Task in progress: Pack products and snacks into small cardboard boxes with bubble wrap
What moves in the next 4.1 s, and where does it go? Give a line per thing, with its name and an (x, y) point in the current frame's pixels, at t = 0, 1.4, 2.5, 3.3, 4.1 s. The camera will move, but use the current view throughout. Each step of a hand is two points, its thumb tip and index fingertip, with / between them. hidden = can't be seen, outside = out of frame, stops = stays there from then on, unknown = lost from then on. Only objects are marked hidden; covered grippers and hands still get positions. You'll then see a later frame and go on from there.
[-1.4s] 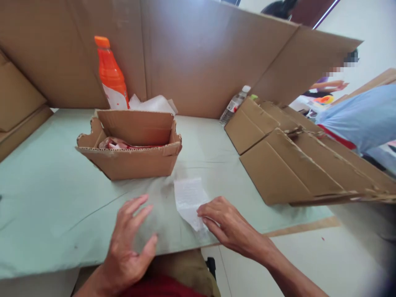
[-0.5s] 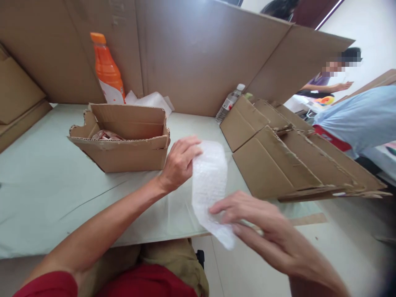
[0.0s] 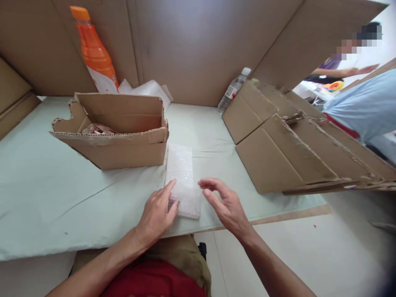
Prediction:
cardboard box with red snack packets: (114, 134) (114, 134) (124, 131) (124, 131) (153, 146)
bubble wrap sheet: (183, 181) (182, 195) (190, 106) (122, 121) (144, 138)
left hand: (173, 202)/(176, 183) (172, 198)/(173, 184) (93, 151)/(75, 119) (85, 165)/(53, 142) (141, 195)/(93, 160)
right hand: (207, 194)/(202, 192) (187, 216)/(183, 206) (192, 128)/(194, 122) (179, 109)/(176, 108) (173, 155)/(176, 153)

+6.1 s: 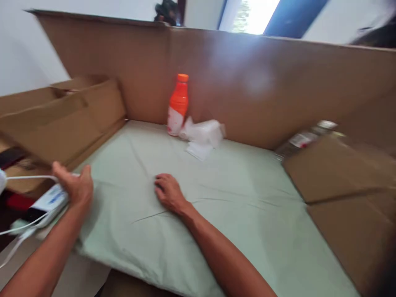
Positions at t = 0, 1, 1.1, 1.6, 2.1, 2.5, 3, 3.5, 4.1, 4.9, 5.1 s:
cardboard box with white product carton: (331, 169) (346, 181) (326, 185) (258, 213) (188, 163) (184, 158) (183, 164) (183, 167) (182, 167) (191, 156) (191, 156)
long bubble wrap strip: (206, 132) (206, 132) (206, 132) (206, 132) (206, 132) (206, 131) (242, 197) (243, 197) (234, 219) (227, 222) (225, 222)
right hand: (156, 189)/(152, 185) (320, 169)/(319, 173) (318, 175)/(316, 178) (295, 224)/(269, 217) (223, 168)/(217, 168) (220, 124)/(220, 122) (265, 219)/(260, 221) (234, 216)/(234, 212) (233, 231)/(226, 226) (225, 246)/(226, 240) (231, 261)/(225, 247)

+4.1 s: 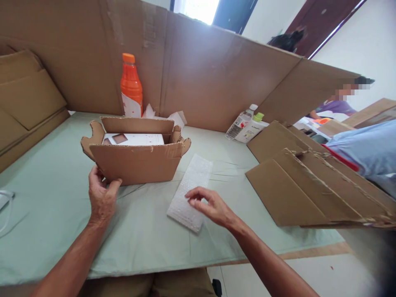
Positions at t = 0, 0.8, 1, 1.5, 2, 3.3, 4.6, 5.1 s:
cardboard box with white product carton: (136, 153) (146, 142) (146, 142) (146, 142) (146, 142) (146, 142) (147, 178) (144, 175)
long bubble wrap strip: (191, 191) (189, 196) (186, 196) (189, 199) (189, 203) (175, 236) (217, 154) (193, 168)
left hand: (122, 177)/(104, 162) (127, 180)/(116, 165) (147, 209)/(155, 194) (164, 236)/(179, 227) (176, 229)/(182, 211) (170, 235)/(159, 206) (121, 213)/(138, 212) (124, 209)/(139, 208)
right hand: (190, 201)/(186, 199) (188, 215)/(189, 210) (191, 225)/(187, 216) (188, 239)/(180, 232) (191, 241)/(186, 233) (191, 243)/(189, 224) (221, 165)/(220, 156) (191, 158)/(195, 166)

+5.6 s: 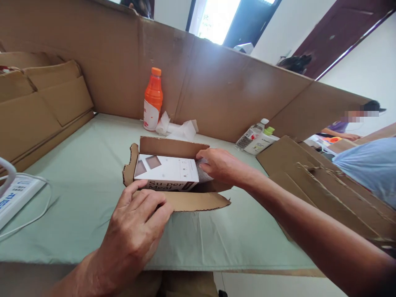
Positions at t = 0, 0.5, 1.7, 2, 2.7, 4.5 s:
cardboard box with white product carton: (173, 177) (178, 177) (157, 177) (155, 180) (139, 172) (140, 164)
long bubble wrap strip: (204, 172) (204, 170) (187, 167) (186, 167) (153, 193) (160, 186)
left hand: (156, 206)/(172, 208) (149, 209)/(156, 198) (140, 208)/(123, 195) (138, 211)/(120, 198) (119, 179)/(96, 170) (144, 214)/(124, 195)
right hand: (203, 164)/(196, 166) (235, 170)/(224, 163) (185, 199)/(185, 191) (186, 203)/(188, 186) (160, 271)/(150, 228) (179, 174)/(175, 178)

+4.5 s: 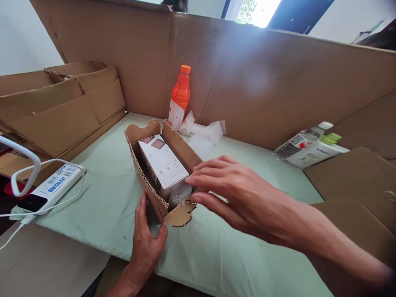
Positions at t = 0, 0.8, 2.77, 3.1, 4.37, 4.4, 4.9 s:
cardboard box with white product carton: (162, 172) (139, 128) (121, 111) stops
cardboard box with two red snack bags: (359, 231) hidden outside (285, 212) (185, 166) (185, 165) (185, 170)
small bubble wrap piece: hidden hidden (235, 133) (235, 133) (237, 127) (242, 126) (289, 170)
left hand: (161, 218)/(144, 195) (122, 153)/(107, 142) unknown
right hand: (204, 190)/(199, 192) (143, 157)/(149, 139) (393, 233)/(388, 230) (328, 233)/(319, 221) (236, 137)/(237, 129) (243, 134)/(245, 127) (247, 160)/(241, 159)

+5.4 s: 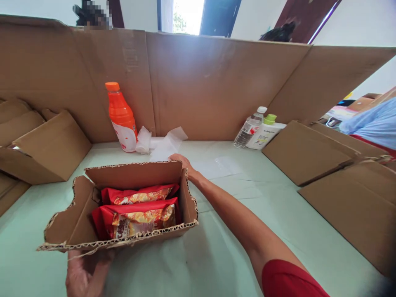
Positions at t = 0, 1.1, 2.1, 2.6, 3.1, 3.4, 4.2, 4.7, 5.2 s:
small bubble wrap piece: (218, 167) (218, 167) (220, 175) (219, 184) (220, 187) (217, 171) (221, 169) (218, 169) (226, 213)
wide bubble wrap strip: (168, 144) (184, 148) (216, 265) (220, 277) outside (219, 212) (228, 195) (218, 190) (239, 256)
left hand: (109, 240)/(92, 224) (112, 243)/(95, 231) outside/(211, 294) outside unknown
right hand: (170, 162)/(167, 163) (192, 156)/(189, 158) (212, 189)/(204, 182) (244, 205)/(227, 198) (225, 223)/(221, 223) (221, 180)/(219, 173) (230, 191)/(224, 179) (225, 208)/(218, 199) (270, 283)/(257, 265)

